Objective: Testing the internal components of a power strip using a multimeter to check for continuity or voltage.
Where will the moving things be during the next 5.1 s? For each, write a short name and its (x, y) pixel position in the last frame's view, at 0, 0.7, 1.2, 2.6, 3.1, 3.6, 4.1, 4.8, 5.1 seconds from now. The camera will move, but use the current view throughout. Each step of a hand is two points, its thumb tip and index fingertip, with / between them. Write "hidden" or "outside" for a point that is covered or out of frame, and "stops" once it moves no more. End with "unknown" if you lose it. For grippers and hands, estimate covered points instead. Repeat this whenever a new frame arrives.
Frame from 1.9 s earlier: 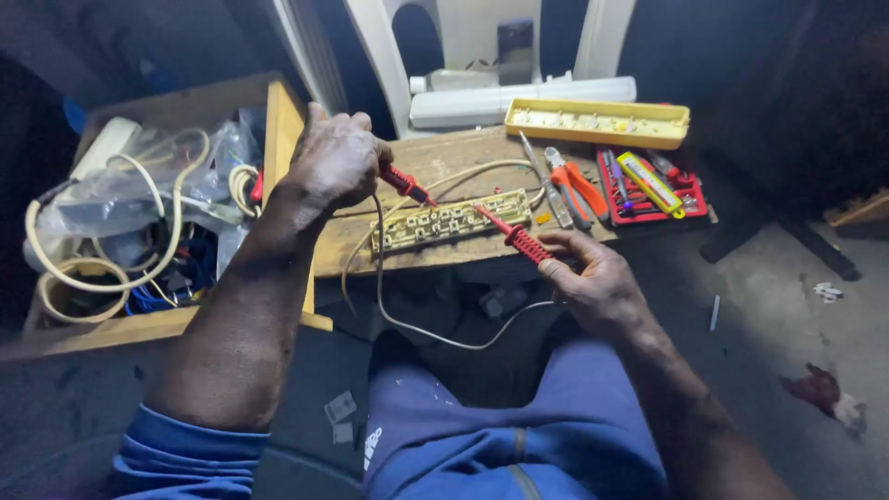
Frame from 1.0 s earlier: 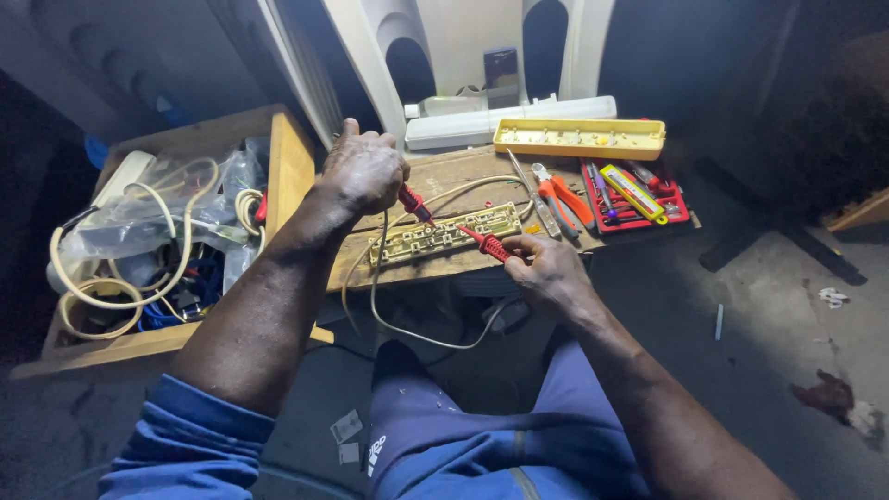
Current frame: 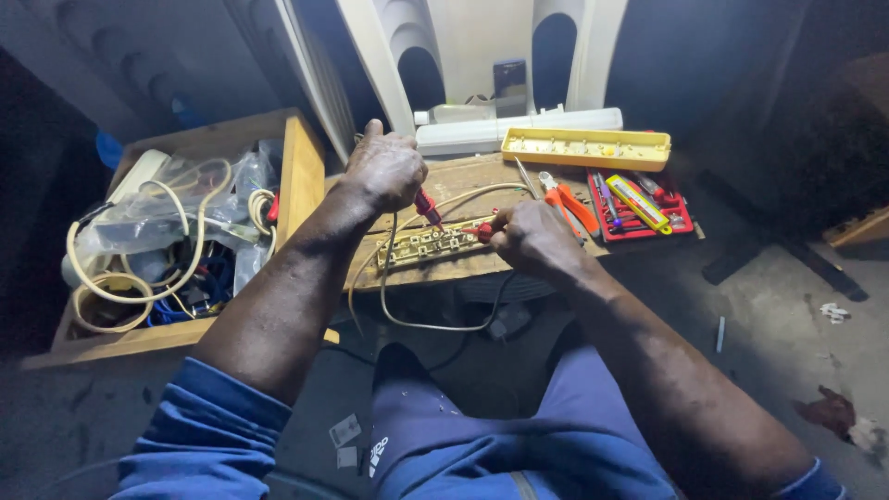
red ribbed tester probe: (486, 232) (469, 201) (477, 191) (502, 185) (522, 180) (530, 178) (526, 181) (499, 191) (495, 192)
left hand: (418, 178)/(415, 193) (411, 174)/(405, 191) (416, 174)/(409, 184) (419, 176)/(413, 183) (437, 176)/(415, 181) (422, 176)/(414, 185) stops
right hand: (498, 238)/(490, 239) (453, 204)/(457, 196) (466, 197)/(468, 195) (491, 184)/(493, 182) (512, 179)/(514, 175) (517, 177)/(522, 175) (510, 183)/(515, 180) (490, 192)/(494, 186) (488, 197)/(492, 188)

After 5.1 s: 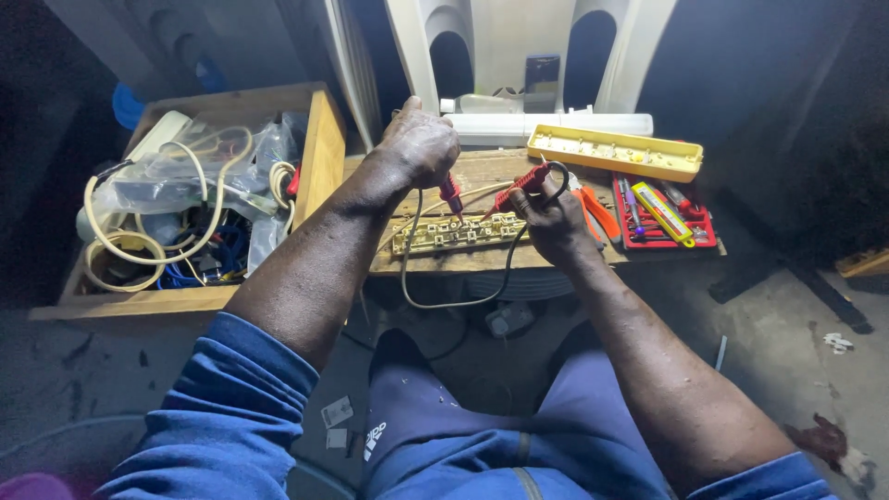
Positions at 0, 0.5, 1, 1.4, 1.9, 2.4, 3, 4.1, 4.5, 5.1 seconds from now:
red tester probe with display: (449, 189) (434, 190) (407, 200) (412, 203) (413, 208) (414, 206) stops
red ribbed tester probe: (521, 186) (520, 186) (520, 187) (542, 196) (566, 238) (570, 242) (574, 242) (555, 201) (533, 197) (547, 202)
left hand: (447, 166)/(444, 168) (425, 169)/(421, 180) (393, 179)/(393, 187) (404, 179)/(405, 181) (408, 185)/(405, 182) (419, 205)/(402, 185) (421, 184)/(407, 183) stops
right hand: (514, 190)/(518, 181) (514, 189)/(516, 182) (513, 191)/(518, 181) (538, 200)/(541, 192) (552, 235)/(559, 221) (565, 245)/(568, 222) (574, 244)/(567, 234) (552, 206)/(554, 189) (530, 205)/(530, 189) (546, 203)/(546, 187)

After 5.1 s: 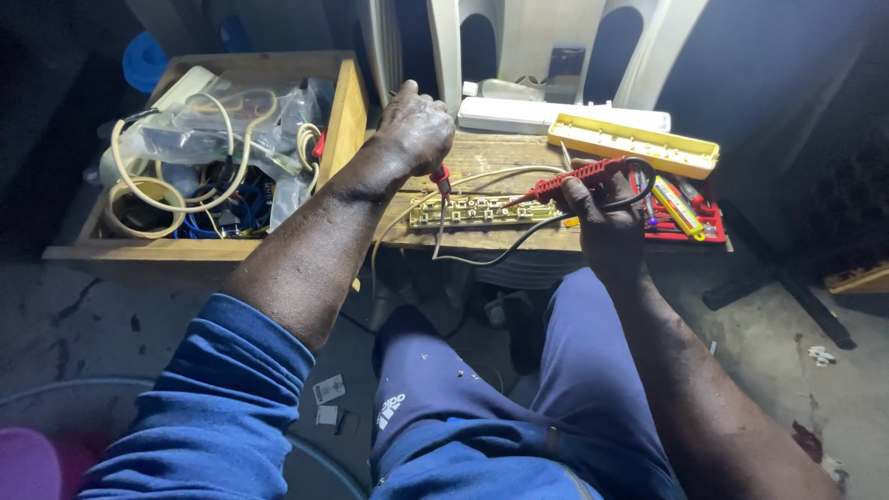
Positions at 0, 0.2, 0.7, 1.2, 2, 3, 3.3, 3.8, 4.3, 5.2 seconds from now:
red ribbed tester probe: (572, 179) (573, 180) (581, 183) (565, 177) (520, 174) (512, 173) (512, 171) (516, 169) (505, 168) (499, 169)
left hand: (442, 160)/(435, 151) (443, 166)/(436, 148) (444, 176)/(434, 151) (441, 164)/(433, 152) (437, 162)/(428, 144) (428, 146)/(429, 148) (431, 144)/(431, 145) (423, 153)/(423, 152) (429, 149)/(429, 150) (440, 163)/(428, 153)
right hand: (572, 179)/(572, 165) (573, 184)/(574, 169) (580, 187)/(577, 171) (565, 181)/(569, 170) (515, 176)/(526, 159) (509, 176)/(515, 159) (507, 175)/(514, 158) (509, 172)/(515, 157) (494, 173)/(501, 157) (488, 174)/(493, 166)

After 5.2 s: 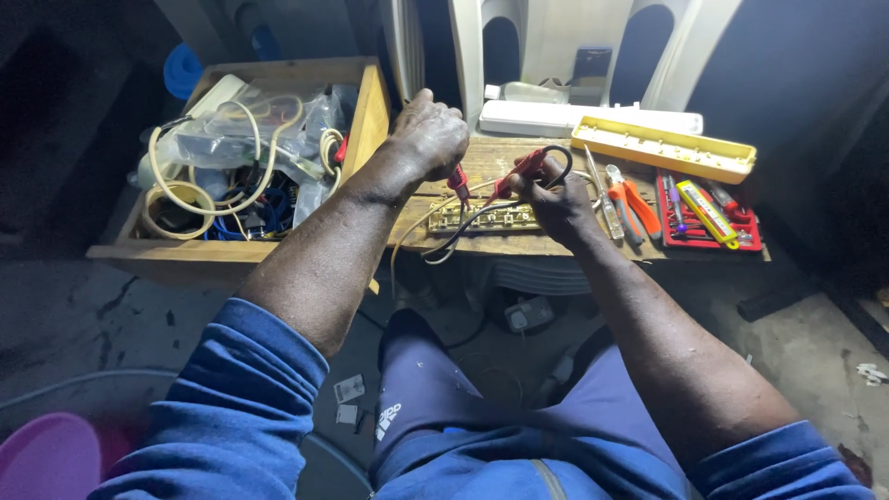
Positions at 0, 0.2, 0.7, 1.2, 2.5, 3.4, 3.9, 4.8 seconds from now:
red tester probe with display: (457, 179) (457, 180) (458, 179) (457, 180) (429, 169) (459, 290) (489, 297) (466, 293)
red ribbed tester probe: (520, 172) (519, 174) (527, 171) (528, 173) (587, 173) (598, 228) (515, 263) (629, 268)
left hand: (460, 166)/(448, 156) (461, 167)/(449, 156) (455, 153)/(455, 150) (456, 155)/(455, 149) (419, 173)/(413, 167) (460, 315)/(459, 288) (491, 301)/(491, 301) (446, 282)/(453, 275)
right hand: (509, 178)/(514, 169) (509, 178)/(513, 168) (517, 174)/(524, 162) (519, 179)/(524, 164) (585, 169)/(590, 170) (584, 266)/(606, 215) (508, 331)/(502, 280) (663, 270)/(653, 261)

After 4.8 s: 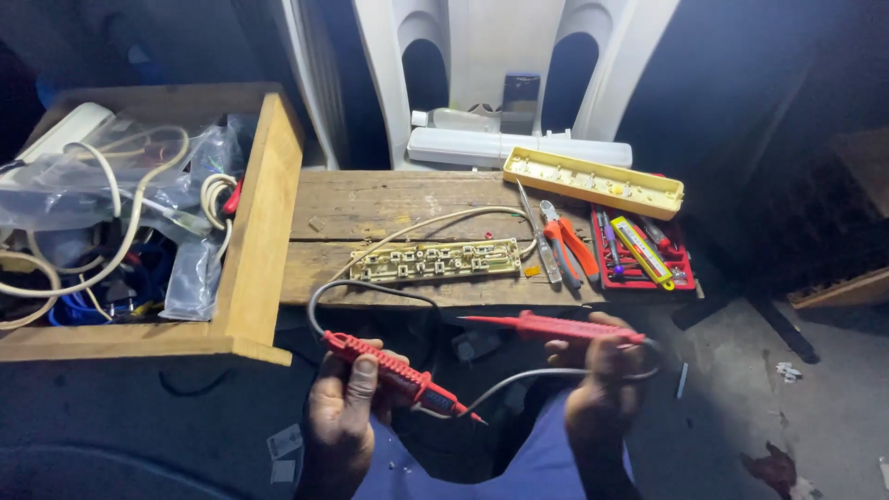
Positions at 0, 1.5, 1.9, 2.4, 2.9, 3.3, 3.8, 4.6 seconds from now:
red tester probe with display: (393, 369) (423, 255) (427, 256) (428, 257) (429, 256) (430, 257) (443, 231) (453, 233)
red ribbed tester probe: (572, 329) (606, 264) (601, 265) (596, 263) (593, 259) stops
left hand: (368, 360)/(378, 346) (424, 258)/(424, 258) (429, 259)/(428, 258) (429, 260)/(430, 259) (430, 260)/(429, 259) (432, 260)/(427, 258) (439, 230)/(430, 229) (452, 237)/(446, 231)
right hand: (608, 335)/(597, 317) (610, 271)/(619, 256) (600, 272)/(613, 258) (596, 270)/(609, 254) (593, 266)/(606, 250) (590, 261)/(602, 247) (577, 262)/(593, 246) (585, 270)/(594, 253)

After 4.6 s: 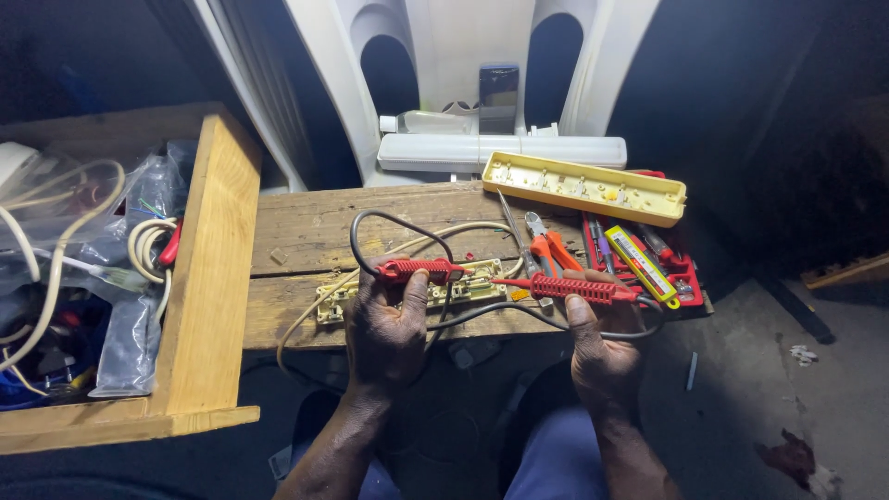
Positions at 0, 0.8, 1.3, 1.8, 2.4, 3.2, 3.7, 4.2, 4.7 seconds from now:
red tester probe with display: (420, 269) (422, 270) (424, 270) (427, 261) (434, 257) (436, 256) (424, 265) (391, 306) (372, 349)
red ribbed tester probe: (575, 289) (573, 286) (574, 265) (560, 235) (563, 236) (562, 238) (577, 249) (592, 328) (556, 357)
left hand: (419, 274)/(412, 267) (420, 276)/(413, 265) (421, 271)/(414, 267) (423, 264)/(413, 259) (434, 260)/(424, 249) (441, 256)/(429, 250) (423, 267)/(416, 263) (381, 305)/(363, 301) (370, 342)/(354, 342)
right hand: (575, 300)/(584, 280) (571, 299)/(580, 278) (576, 277)/(589, 256) (567, 237)/(575, 219) (564, 239)/(570, 219) (566, 239)/(572, 220) (574, 254)/(587, 238) (595, 322)/(612, 306) (570, 359)/(584, 337)

